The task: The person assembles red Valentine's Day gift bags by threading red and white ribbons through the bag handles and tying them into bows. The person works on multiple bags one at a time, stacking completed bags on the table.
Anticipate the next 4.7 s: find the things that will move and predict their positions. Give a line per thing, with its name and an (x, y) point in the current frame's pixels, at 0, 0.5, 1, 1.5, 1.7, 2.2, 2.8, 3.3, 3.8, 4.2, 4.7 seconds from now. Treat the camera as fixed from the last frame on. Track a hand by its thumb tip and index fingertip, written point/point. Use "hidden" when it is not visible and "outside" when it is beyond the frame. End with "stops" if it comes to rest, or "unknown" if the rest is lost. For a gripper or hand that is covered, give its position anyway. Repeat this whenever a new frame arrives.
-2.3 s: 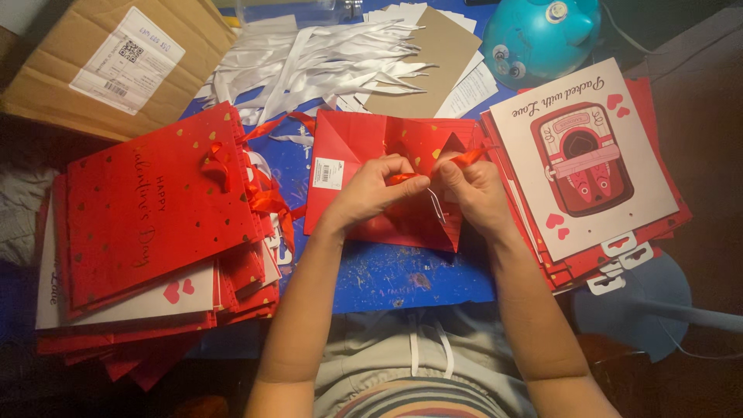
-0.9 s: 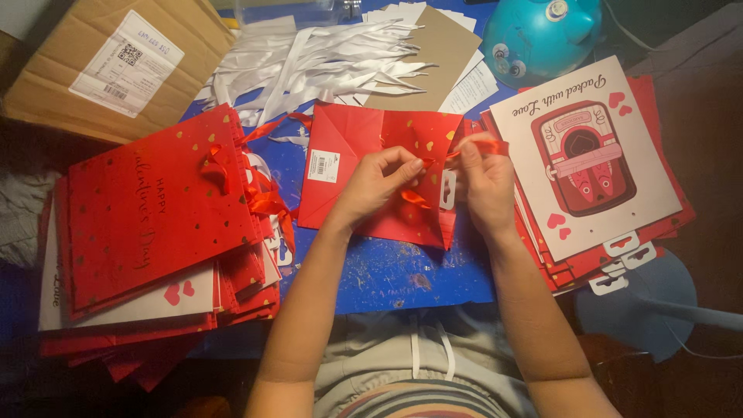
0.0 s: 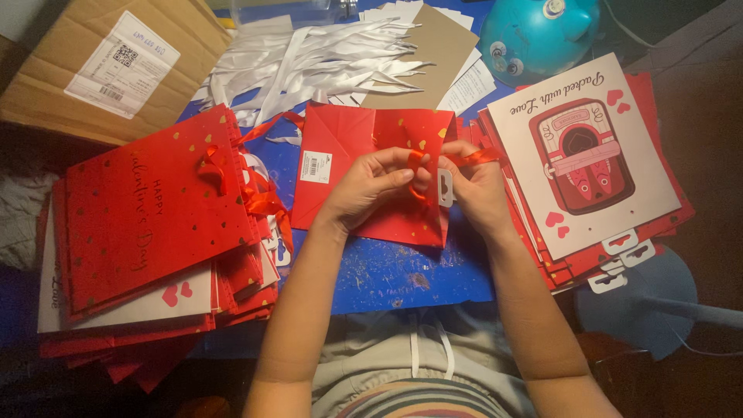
red gift bag with gold hearts: (371, 174) (375, 170) (383, 133) (381, 133) (418, 125) (329, 147) (155, 217) stops
red ribbon: (432, 160) (454, 149) (477, 138) (457, 126) (471, 151) (351, 173) (205, 201) stops
left hand: (410, 174)/(425, 160) (416, 163)/(418, 166) (446, 185)/(429, 146) (429, 167)/(425, 144) (463, 191)/(472, 171) (521, 221)/(513, 194) (379, 192)/(368, 169) (379, 121)/(368, 91) (377, 126)/(364, 96) (377, 127)/(365, 105) (370, 131)/(343, 95)
right hand: (439, 159)/(433, 158) (472, 143)/(461, 144) (487, 140)/(479, 139) (480, 166)/(478, 160) (462, 192)/(457, 194) (445, 264)/(439, 216) (339, 214)/(337, 197) (401, 109)/(405, 77) (403, 116)/(423, 76) (405, 118)/(423, 79) (410, 109)/(411, 104)

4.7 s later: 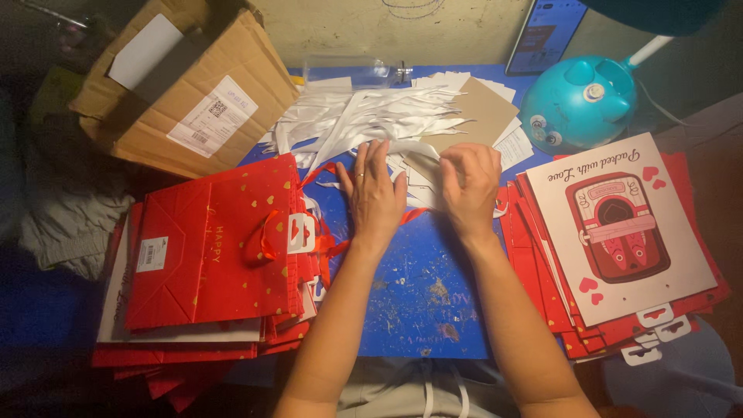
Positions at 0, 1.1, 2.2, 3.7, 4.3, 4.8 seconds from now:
white 'Packed with Love' gift bag: (621, 228) (621, 228) (623, 235) (405, 180) stops
white ribbon: (412, 147) (466, 186) (644, 395) (499, 264) (493, 265) (495, 256)
left hand: (405, 175)/(384, 142) (385, 179)/(404, 161) (553, 265)/(558, 253) (437, 199)/(443, 204) (443, 206)/(445, 200) (440, 199)/(439, 185)
right hand: (447, 161)/(449, 156) (573, 231)/(558, 210) (741, 391)/outside (453, 204)/(459, 201) stops

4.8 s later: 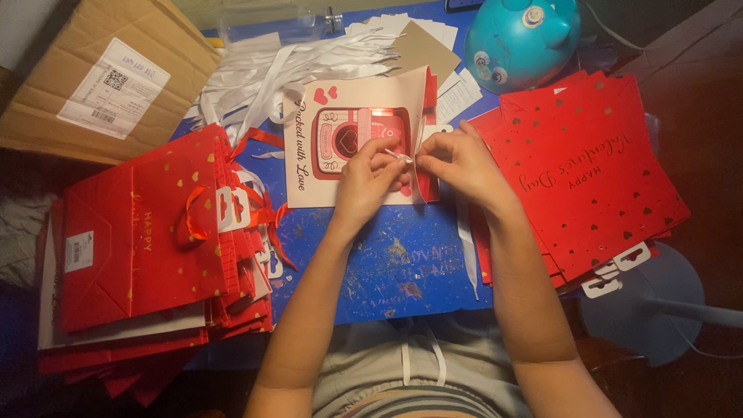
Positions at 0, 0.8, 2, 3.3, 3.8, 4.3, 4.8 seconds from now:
white 'Packed with Love' gift bag: (360, 142) (360, 140) (358, 141) (355, 141) (359, 143) (364, 177) (360, 182)
white ribbon: (462, 211) (444, 172) (407, 156) (374, 146) (345, 136) (347, 161) (317, 178)
left hand: (401, 160)/(400, 146) (414, 161)/(404, 144) (398, 148)/(388, 128) (391, 144)/(381, 120) (311, 122)/(273, 105) (293, 120)/(263, 91) (239, 130)/(237, 106)
right hand: (420, 162)/(425, 164) (425, 162)/(416, 153) (424, 164)/(419, 159) (444, 134)/(422, 146) (425, 155)/(418, 143) (428, 179)/(417, 172) (427, 180)/(423, 170)

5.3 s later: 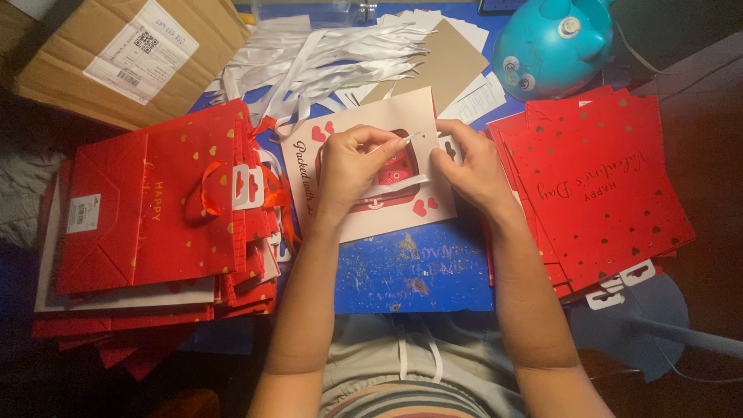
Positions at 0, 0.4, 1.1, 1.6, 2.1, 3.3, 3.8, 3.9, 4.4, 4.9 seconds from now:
white ribbon: (377, 188) (380, 187) (385, 190) (385, 193) (385, 197) (392, 179) (412, 154) (412, 152) (433, 145) (440, 138)
left hand: (401, 143)/(398, 140) (404, 146)/(397, 148) (414, 142)/(409, 142) (412, 143)/(405, 147) (411, 146)/(410, 153) (406, 146)/(409, 141) (407, 146)/(411, 141) (406, 146)/(411, 142) (416, 146)/(410, 142) (422, 149)/(415, 111)
right hand: (435, 151)/(433, 126) (433, 153)/(429, 124) (432, 157)/(427, 129) (444, 144)/(422, 137) (425, 148)/(424, 144) (437, 146)/(435, 130) (449, 136)/(446, 126) (437, 149)/(434, 129) (491, 115)/(483, 115) (465, 127)/(459, 127)

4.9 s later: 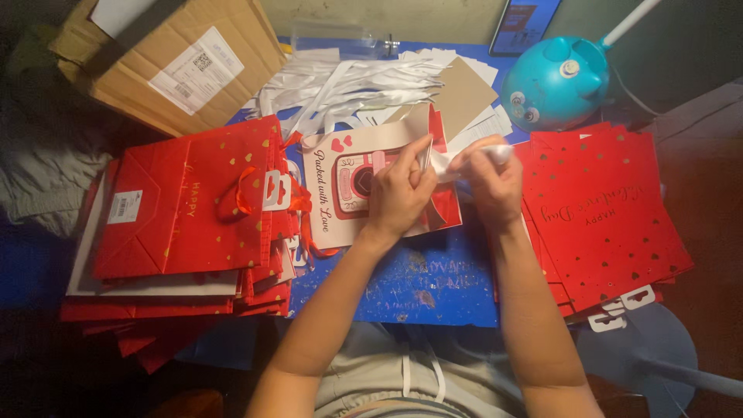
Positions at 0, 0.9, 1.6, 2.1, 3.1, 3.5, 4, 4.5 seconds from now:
white 'Packed with Love' gift bag: (377, 180) (415, 211) (389, 218) (380, 212) (374, 217) (376, 217) (371, 218) (369, 219)
white ribbon: (450, 163) (464, 233) hidden hidden hidden hidden hidden hidden
white ribbon: hidden hidden hidden (473, 203) (622, 200) (555, 170) (501, 155) (497, 159)
left hand: (433, 171)/(428, 136) (455, 246)/(478, 214) (454, 195)/(434, 172) (464, 203)/(450, 164) (432, 209)/(430, 190) (434, 207)/(431, 188) (424, 210)/(428, 190) (430, 215)/(431, 185)
right hand: (474, 153)/(468, 153) (466, 230)/(479, 179) (467, 232)/(477, 192) (464, 235)/(454, 212) (726, 227)/outside (484, 182)/(494, 157) (434, 230)/(432, 227) (440, 234)/(429, 222)

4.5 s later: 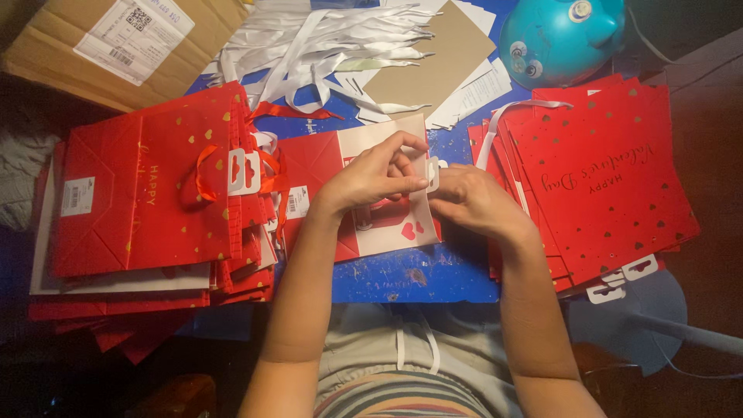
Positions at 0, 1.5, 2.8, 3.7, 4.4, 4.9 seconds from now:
white 'Packed with Love' gift bag: (358, 192) (364, 186) (366, 186) (369, 186) (365, 185) (375, 199)
white ribbon: (493, 122) (425, 187) (419, 162) (417, 153) (402, 155) (366, 156)
left hand: (422, 186)/(423, 152) (407, 157)/(408, 161) (424, 184)/(409, 178) (440, 199)/(429, 189) (417, 175)/(410, 170) (303, 118)/(307, 111)
right hand: (433, 205)/(421, 193) (436, 202)/(425, 191) (453, 172)/(454, 158) (466, 206)/(458, 194) (452, 202)/(450, 197) (460, 214)/(470, 217)

